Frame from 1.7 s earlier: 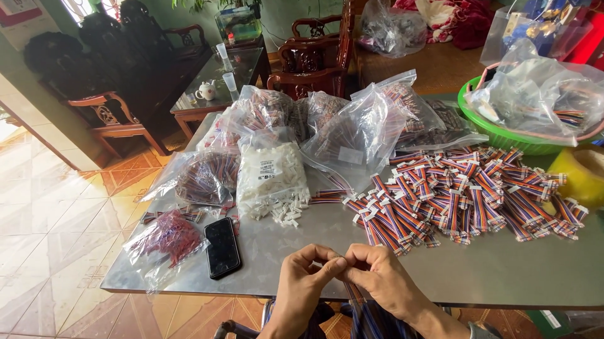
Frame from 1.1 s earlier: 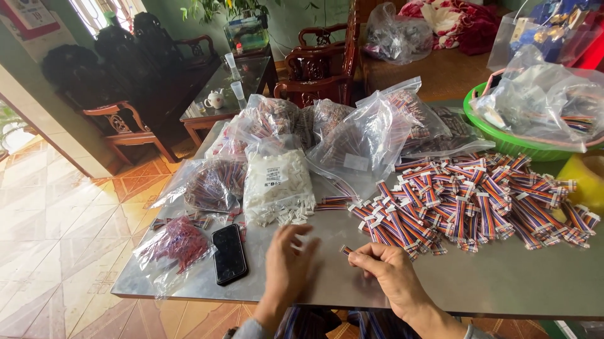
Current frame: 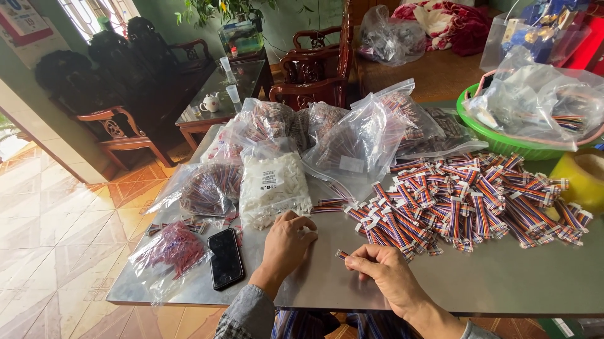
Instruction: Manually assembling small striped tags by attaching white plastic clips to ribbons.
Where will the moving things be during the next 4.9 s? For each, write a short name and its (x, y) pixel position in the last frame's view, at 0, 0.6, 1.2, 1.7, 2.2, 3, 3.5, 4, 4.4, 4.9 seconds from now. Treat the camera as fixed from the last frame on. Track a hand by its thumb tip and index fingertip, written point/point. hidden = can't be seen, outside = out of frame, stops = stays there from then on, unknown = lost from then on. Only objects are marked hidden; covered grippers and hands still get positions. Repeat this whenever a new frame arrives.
small white plastic connector: hidden (332, 256) (334, 258) (337, 260) (341, 262) (341, 264) (340, 266) (341, 265) (337, 265) hidden
left hand: (315, 232)/(314, 231) (337, 259)/(334, 255) (329, 255)/(337, 247) (333, 255)/(343, 251) (338, 266)/(343, 253) (339, 266)/(345, 258) (339, 265)/(346, 258) (337, 266)/(342, 256) (334, 259)/(339, 266) (339, 263)/(340, 273)
right hand: (347, 260)/(349, 268) (347, 259)/(346, 266) (344, 265)/(341, 270) (348, 264)/(350, 275) (349, 266)/(353, 277) (348, 267)/(349, 275) (345, 273)/(350, 279) (346, 265)/(348, 272) (340, 268)/(341, 274) (340, 269)/(342, 278)

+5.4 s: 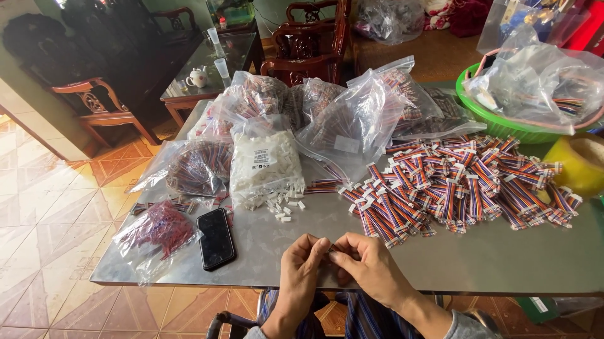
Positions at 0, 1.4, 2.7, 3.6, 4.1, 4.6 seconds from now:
striped ribbon cable: (320, 190) (326, 196) (348, 234) (344, 276) (336, 247) (342, 239)
left hand: (326, 240)/(324, 255) (314, 207)/(318, 194) (342, 255)/(343, 262) (340, 246)/(338, 247) (332, 238)/(330, 244) (304, 212)/(299, 200)
right hand: (330, 253)/(334, 264) (363, 231)/(364, 213) (337, 245)/(346, 257) (330, 252)/(334, 264) (333, 247)/(335, 257) (341, 241)/(342, 249)

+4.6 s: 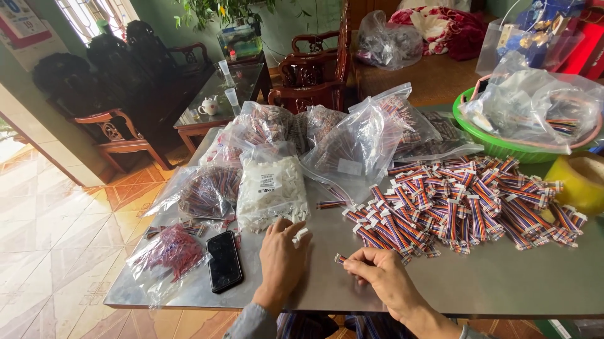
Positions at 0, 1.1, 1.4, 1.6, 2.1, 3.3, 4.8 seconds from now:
left hand: (309, 235)/(304, 223) (332, 256)/(336, 253) (332, 258)/(338, 254) (334, 259)/(340, 256) (340, 271)/(343, 260) (338, 268)/(342, 261) (332, 261)/(329, 277)
right hand: (346, 264)/(347, 272) (348, 265)/(347, 272) (349, 264)/(350, 275) (349, 265)/(353, 276) (350, 269)/(350, 278) (344, 275)/(346, 280) (336, 278)/(340, 284)

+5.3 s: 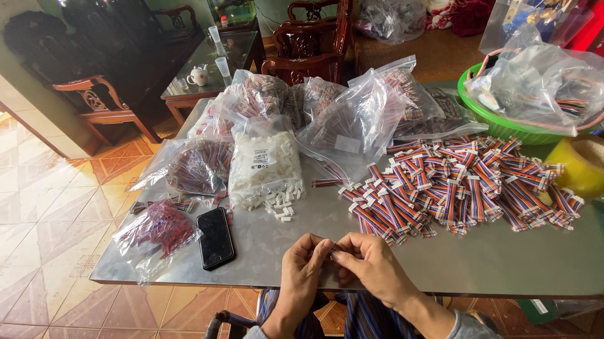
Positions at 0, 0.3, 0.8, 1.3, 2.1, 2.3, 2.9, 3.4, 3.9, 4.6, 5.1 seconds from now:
striped ribbon cable: hidden hidden (333, 251) (356, 235) (348, 248) (346, 251) (348, 254) (352, 258) (356, 268) hidden hidden
striped ribbon cable: (327, 183) (327, 183) (327, 183) (333, 181) (339, 222) (341, 225) (342, 231) (341, 231) (341, 229) (335, 231) (341, 247)
small white plastic connector: hidden hidden hidden (344, 218) (336, 224) (335, 227) (335, 229) (339, 232) hidden hidden hidden
left hand: (329, 241)/(327, 256) (328, 237)/(327, 253) (326, 236)/(323, 252) (318, 188)/(324, 185) (332, 228)/(332, 239) (331, 229)/(333, 240) (335, 235)/(329, 247) (336, 233)/(337, 244) (338, 230)/(333, 245) (334, 247)/(320, 242) (340, 266)/(320, 254)
right hand: (332, 253)/(335, 261) (331, 251)/(336, 261) (330, 249)/(335, 263) (350, 234)/(355, 248) (341, 240)/(342, 256) (341, 240)/(343, 260) (342, 245)/(347, 260) (345, 247)/(352, 259) (342, 246)/(358, 262) (341, 241)/(338, 230) (335, 246)/(339, 245)

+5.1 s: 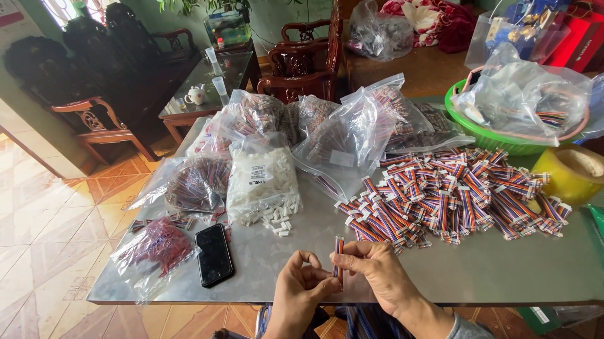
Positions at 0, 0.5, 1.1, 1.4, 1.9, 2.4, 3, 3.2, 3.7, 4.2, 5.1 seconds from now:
striped ribbon cable: (338, 261) (339, 290) (332, 255) (335, 254) (338, 253) (338, 253) (336, 254) (337, 254) (339, 258) stops
left hand: (337, 280)/(318, 269) (336, 260)/(333, 264) (328, 255)/(323, 249) (287, 235)/(287, 234) (324, 261)/(326, 256) (327, 253)/(325, 254) (322, 248)/(325, 245) (322, 249)/(326, 246) (325, 253)/(331, 253) (325, 259)/(329, 252) (329, 259)/(333, 253)
right hand: (332, 260)/(336, 260) (326, 268)/(332, 278) (331, 259)/(334, 267) (335, 257)/(337, 265) (337, 252)/(333, 260) (337, 254)/(333, 261) (338, 256)/(337, 265) (339, 257)/(338, 266) (340, 258)/(340, 270) (341, 259)/(343, 269) (334, 265)/(337, 274)

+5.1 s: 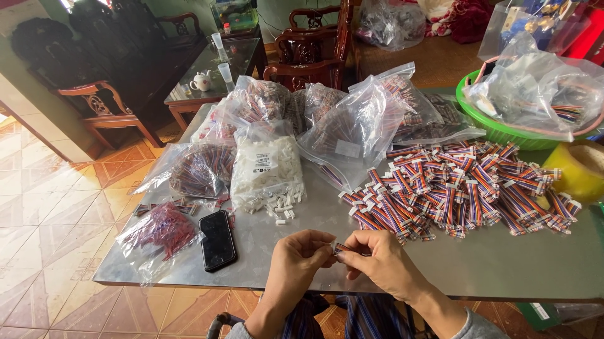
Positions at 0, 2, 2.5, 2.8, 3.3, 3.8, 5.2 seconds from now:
striped ribbon cable: (344, 249) (379, 199) hidden hidden hidden hidden hidden
striped ribbon cable: hidden hidden hidden hidden (332, 248) (343, 248) (348, 285)
right hand: (337, 254)/(340, 262) (373, 203)/(381, 190) (334, 185)/(330, 177) (317, 188)/(313, 190) (334, 264)/(323, 255) (336, 264)/(334, 266) (336, 266)/(337, 274)

